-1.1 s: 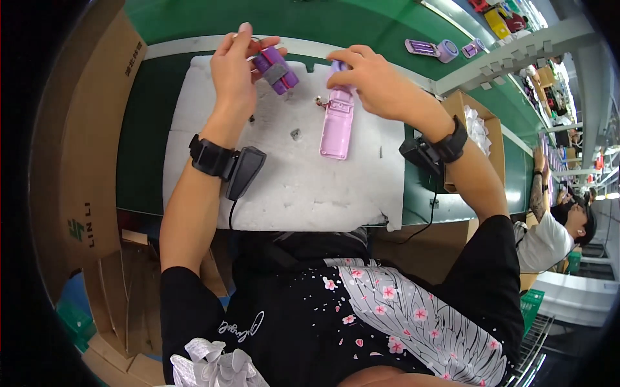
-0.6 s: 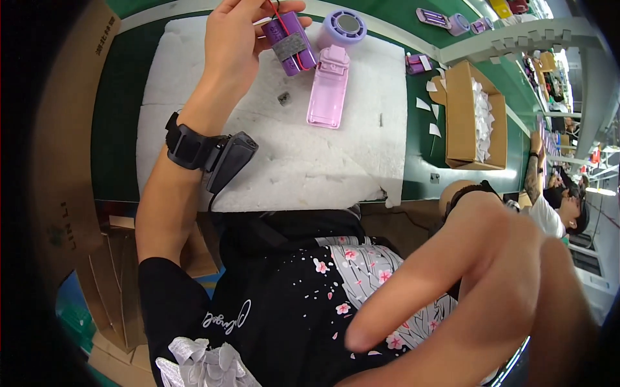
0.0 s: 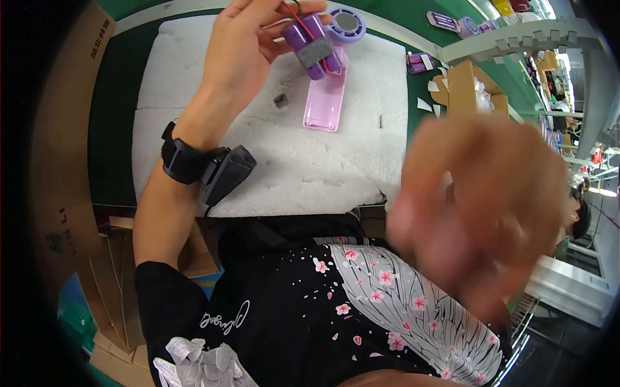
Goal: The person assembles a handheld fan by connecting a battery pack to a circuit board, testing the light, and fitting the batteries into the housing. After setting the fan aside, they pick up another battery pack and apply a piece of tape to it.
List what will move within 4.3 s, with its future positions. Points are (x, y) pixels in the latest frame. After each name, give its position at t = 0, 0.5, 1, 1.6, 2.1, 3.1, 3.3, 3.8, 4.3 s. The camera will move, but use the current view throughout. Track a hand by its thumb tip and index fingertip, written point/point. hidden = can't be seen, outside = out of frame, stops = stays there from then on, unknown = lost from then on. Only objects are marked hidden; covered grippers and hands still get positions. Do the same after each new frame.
purple battery pack: (313, 46) (345, 72) (383, 77) (353, 92) (348, 93) (363, 89) (362, 88) (364, 94) (367, 93)
small green circuit board: hidden hidden (308, 76) (311, 79) (306, 82) hidden hidden (314, 62) (320, 62)
left hand: outside (335, 31)/(346, 42) (305, 81)/(309, 68) (302, 88)/(308, 79) (294, 82)/(309, 76) (321, 69)/(314, 77) (318, 75)/(316, 77) (309, 82)/(321, 57) (304, 81)/(318, 57)
right hand: (402, 186)/(413, 129) (341, 82)/(346, 31) (351, 83)/(350, 67) (327, 95)/(329, 80) (329, 96)/(332, 84) (332, 81)/(333, 71) (329, 83)/(330, 76) (331, 87)/(331, 79) (333, 86)/(334, 80)

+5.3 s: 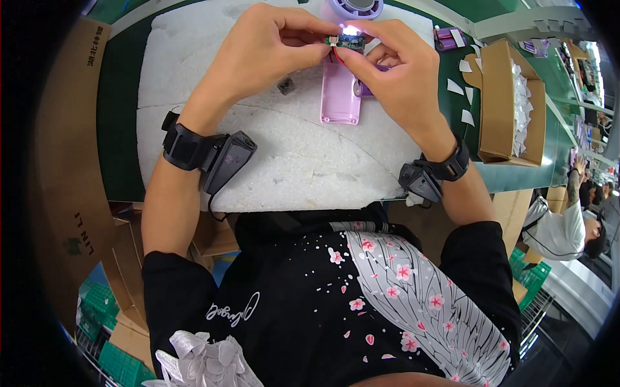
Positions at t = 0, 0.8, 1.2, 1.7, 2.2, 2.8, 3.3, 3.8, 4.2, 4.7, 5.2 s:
purple battery pack: (371, 84) (374, 81) (374, 81) (374, 81) (374, 81) (393, 92) (382, 68) (357, 83) (337, 82) (328, 78) (332, 75)
pink and lilac handheld fan housing: (344, 60) (344, 60) (343, 58) (343, 57) (343, 60) (344, 61) (328, 45) stops
small green circuit board: (347, 42) (342, 42) (345, 44) (341, 44) (347, 52) (348, 54) (328, 35) (335, 40) stops
left hand: (311, 51)/(329, 30) (313, 49)/(329, 32) (327, 63)/(344, 32) (323, 59)/(335, 35) (329, 45)/(343, 39) (329, 50)/(350, 39) (309, 44)/(334, 22) (322, 44)/(335, 23) (321, 41)/(339, 23) (317, 41)/(337, 24) (331, 41)/(339, 25)
right hand: (344, 54)/(350, 26) (343, 48)/(352, 26) (348, 50)/(356, 36) (347, 49)/(353, 33) (350, 58)/(358, 42) (371, 95)/(367, 74) (418, 99)/(353, 37) (372, 116)/(347, 38) (347, 114)/(337, 56) (343, 108)/(334, 60) (338, 106)/(334, 63)

